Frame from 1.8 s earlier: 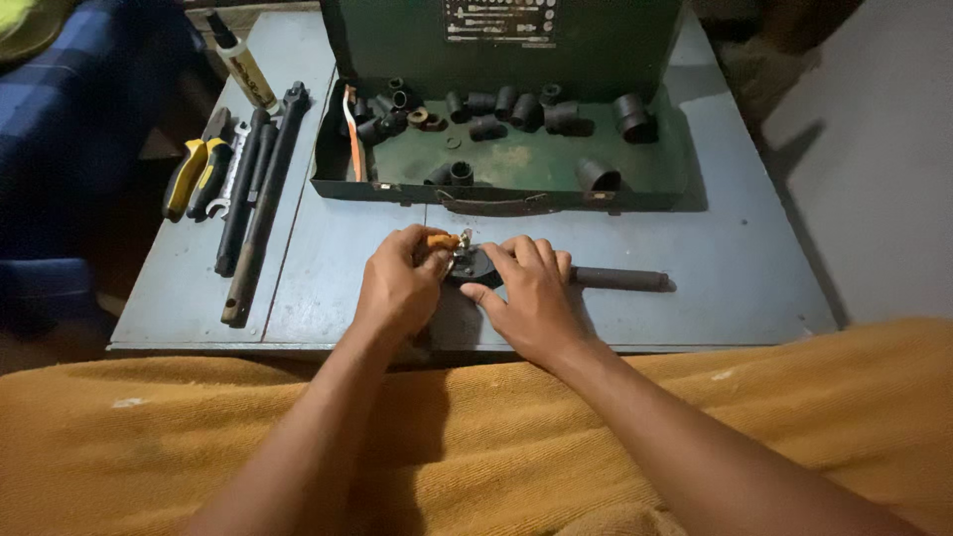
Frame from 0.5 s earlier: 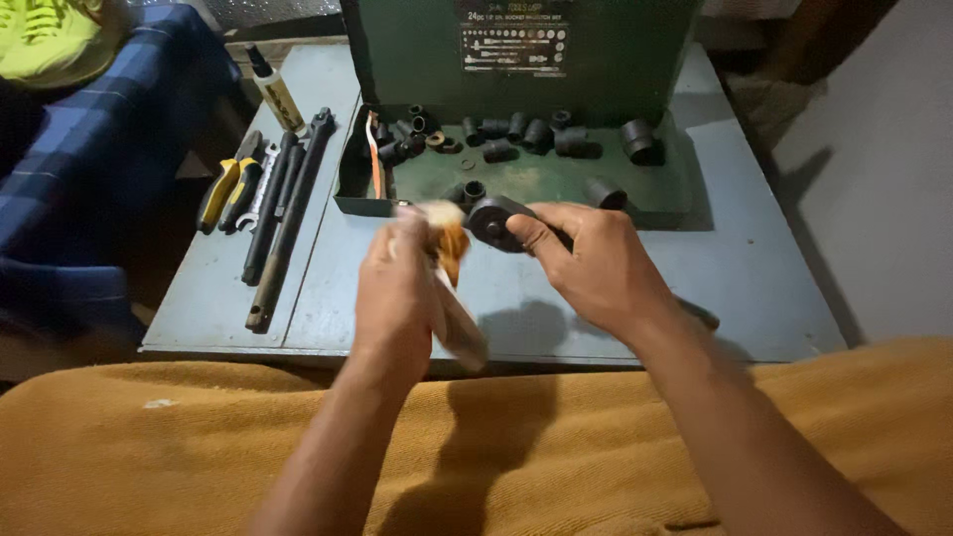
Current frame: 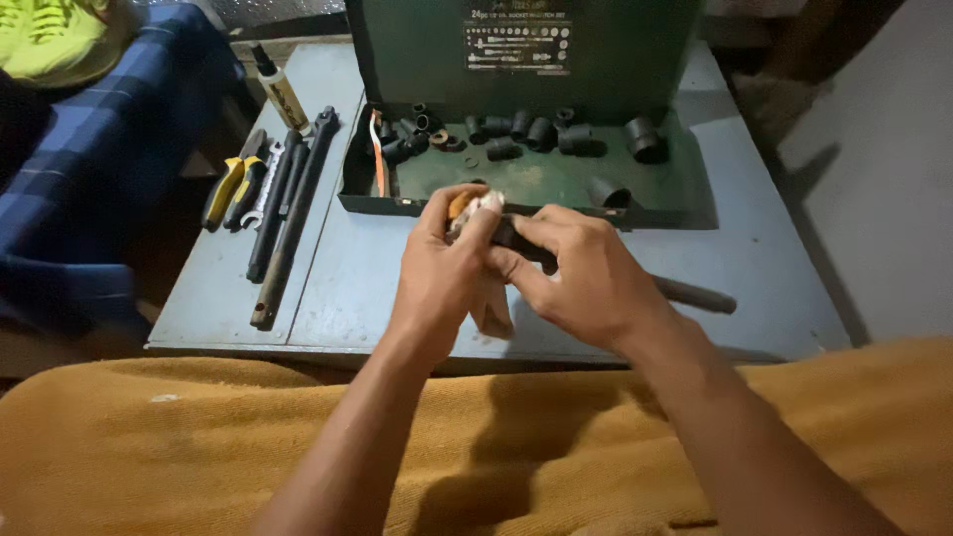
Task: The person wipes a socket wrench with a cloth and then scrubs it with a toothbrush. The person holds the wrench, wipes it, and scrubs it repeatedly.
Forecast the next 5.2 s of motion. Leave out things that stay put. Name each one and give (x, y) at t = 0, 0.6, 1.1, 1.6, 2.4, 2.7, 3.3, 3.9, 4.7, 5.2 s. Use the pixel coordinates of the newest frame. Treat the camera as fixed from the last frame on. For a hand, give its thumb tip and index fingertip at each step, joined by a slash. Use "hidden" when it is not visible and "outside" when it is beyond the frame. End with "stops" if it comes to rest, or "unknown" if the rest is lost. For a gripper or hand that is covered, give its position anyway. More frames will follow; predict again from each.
black ratchet socket wrench: (596, 268) (570, 221) (608, 188) (631, 162) (631, 152) (630, 173) (616, 221) (621, 230) (634, 221) (639, 227)
orange and white cloth: (479, 246) (499, 277) (548, 281) (532, 303) (565, 307) (581, 275) (563, 260) (565, 290) (574, 303) (573, 299)
left hand: (489, 207)/(489, 196) (504, 206)/(522, 216) (538, 224)/(554, 225) (479, 248)/(512, 258) (569, 242)/(566, 270) (599, 277)/(585, 253) (573, 272)/(578, 224) (599, 242)/(585, 210) (610, 236)/(607, 208) (616, 218)/(601, 220)
right hand: (496, 255)/(509, 225) (541, 183)/(551, 175) (620, 162)/(575, 191) (652, 144)/(615, 188) (662, 128)/(614, 193) (644, 142)/(612, 186) (603, 170)/(588, 179) (592, 201)/(567, 205) (617, 162)/(597, 175) (616, 180)/(602, 194)

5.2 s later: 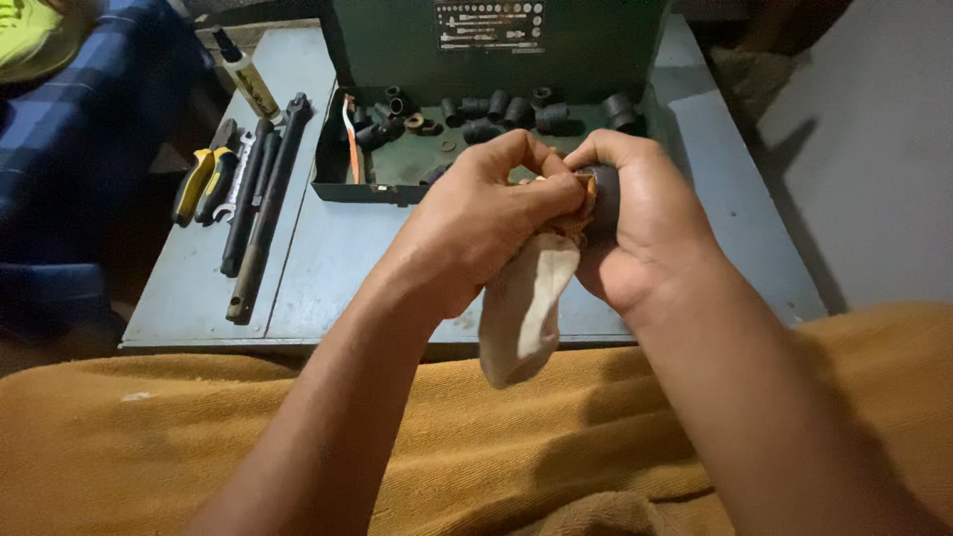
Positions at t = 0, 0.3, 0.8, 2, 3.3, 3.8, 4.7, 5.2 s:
black ratchet socket wrench: (602, 201) (601, 201) (597, 185) (551, 200) (529, 187) stops
orange and white cloth: (536, 275) (540, 278) (477, 121) (473, 201) (538, 205) (505, 228) (447, 232) (459, 255)
left hand: (575, 191)/(562, 194) (586, 230)/(569, 190) (416, 94)/(420, 97) (441, 179)/(466, 172) (434, 234)/(430, 211) (488, 193)/(490, 192) (413, 258)/(415, 248) (452, 330)/(443, 245)
right hand: (577, 153)/(564, 169) (574, 148)/(560, 156) (589, 129)/(571, 142) (524, 216)/(512, 207) (603, 176)/(569, 161) (525, 201)/(515, 174) (498, 275)/(493, 228) (516, 238)/(513, 225)

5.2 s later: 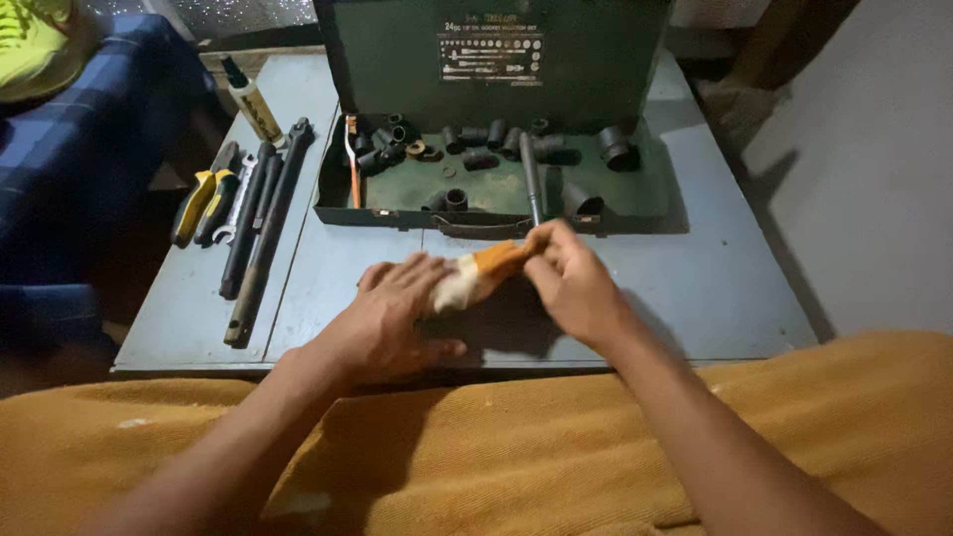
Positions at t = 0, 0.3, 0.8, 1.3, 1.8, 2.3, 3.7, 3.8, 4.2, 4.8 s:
orange and white cloth: (469, 277) (472, 261) (441, 272) (456, 295) (452, 305) (451, 306) (447, 282) (446, 272) (435, 259) (441, 282)
left hand: (462, 353)/(453, 267) (441, 293)/(443, 274) (397, 286)/(409, 267) (417, 294)/(402, 268) (444, 301)/(422, 280) (438, 289)/(432, 270) (447, 289)/(437, 241) (438, 276)/(440, 220) (488, 320)/(463, 251) (428, 266)/(437, 261)
right hand: (527, 262)/(523, 248) (528, 236)/(519, 220) (501, 258)/(496, 249) (514, 263)/(520, 254) (502, 295)/(508, 266) (499, 273)/(501, 238) (494, 276)/(510, 272) (491, 274)/(511, 275) (479, 247)/(504, 225) (455, 277)/(474, 248)

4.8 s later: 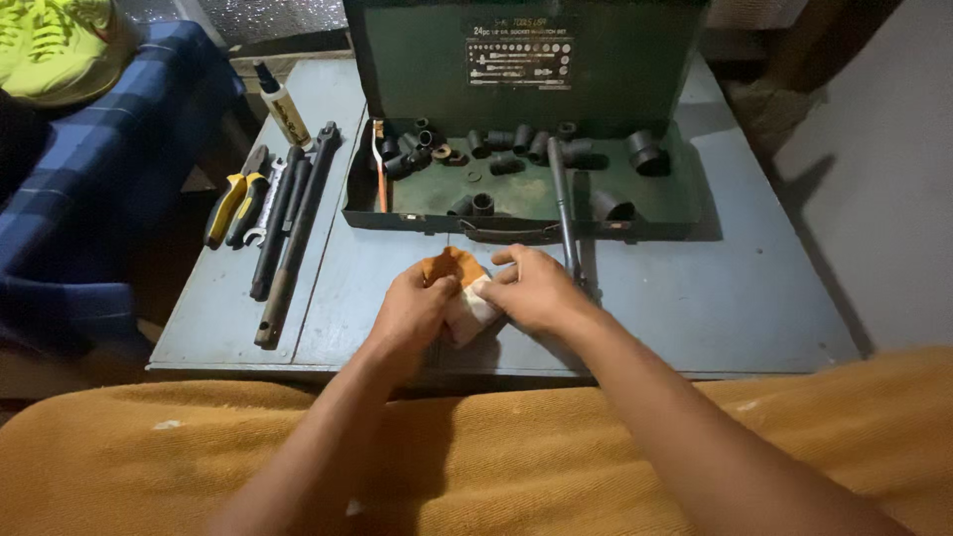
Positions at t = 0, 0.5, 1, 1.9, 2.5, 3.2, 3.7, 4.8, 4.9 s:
orange and white cloth: (465, 292) (468, 292) (467, 302) (473, 268) (483, 252) (484, 257) (476, 240) (481, 246) (487, 247)
left hand: (452, 276)/(461, 271) (452, 285)/(428, 261) (457, 294)/(453, 299) (449, 245)/(457, 256) (451, 227)/(457, 231) (444, 245)/(452, 237) (450, 221)/(452, 237) (477, 243)/(477, 261) (467, 234)/(473, 259)
right hand: (479, 287)/(498, 259) (476, 290)/(502, 271) (476, 291)/(505, 269) (477, 249)/(471, 242) (503, 231)/(492, 234) (486, 243)/(484, 249) (485, 214)/(474, 233) (482, 236)/(481, 217) (479, 235)/(482, 220)

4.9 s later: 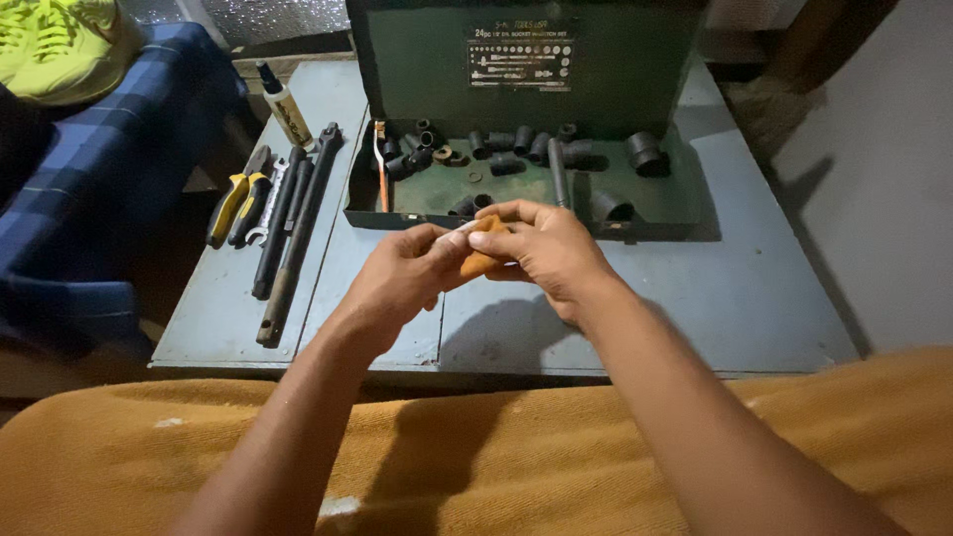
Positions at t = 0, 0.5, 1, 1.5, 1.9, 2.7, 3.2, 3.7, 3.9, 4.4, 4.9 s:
black ratchet socket wrench: (564, 205) (564, 205) (577, 225) (574, 206) (580, 192) (631, 271) (623, 276) (620, 266) (618, 270) stops
orange and white cloth: (481, 246) (366, 276) (371, 268) stops
orange and white toothbrush: (383, 167) (383, 167) (383, 167) (380, 142) (383, 124) (465, 273) (514, 251) (492, 247) (492, 251) (506, 245) (509, 244)
left hand: (466, 233)/(471, 259) (359, 272)/(334, 274) (372, 210)/(360, 203) (397, 189)/(374, 166) (406, 170)/(386, 171) (449, 313)/(452, 317) (512, 262)/(510, 284) (504, 266)/(499, 279) (508, 273)/(500, 279) (509, 271)/(496, 271) (511, 270)/(496, 269)
right hand: (477, 234)/(480, 220) (530, 203)/(542, 194) (566, 200)/(587, 185) (549, 203)/(565, 213) (564, 196)/(569, 208) (639, 256)/(632, 264) (631, 274)/(625, 273) (622, 259)/(621, 256) (630, 265)/(631, 263) (640, 260)/(608, 294) (640, 265)/(607, 299)

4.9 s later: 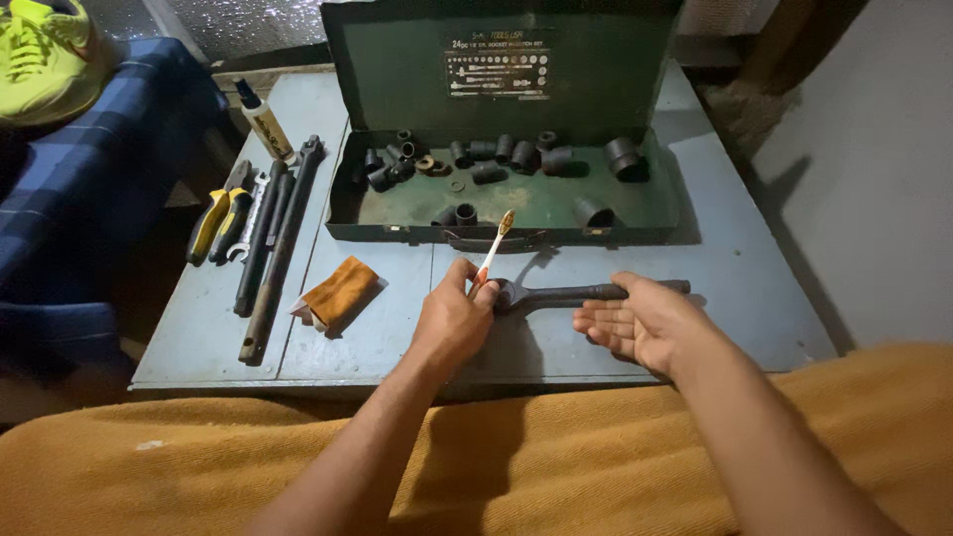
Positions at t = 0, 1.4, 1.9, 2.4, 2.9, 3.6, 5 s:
orange and white toothbrush: (488, 261) (495, 265) (452, 300) (456, 317) (469, 320) (479, 316) (487, 332)
left hand: (494, 284)/(479, 284) (495, 287)/(482, 286) (438, 325)/(436, 315) (444, 342)/(455, 310) (475, 340)/(466, 318) (488, 334)/(474, 313) (498, 367)/(482, 345)
right hand: (620, 275)/(589, 309) (518, 324)/(516, 278) (503, 320)/(519, 283) (501, 319)/(516, 288) (501, 312)/(518, 285) stops

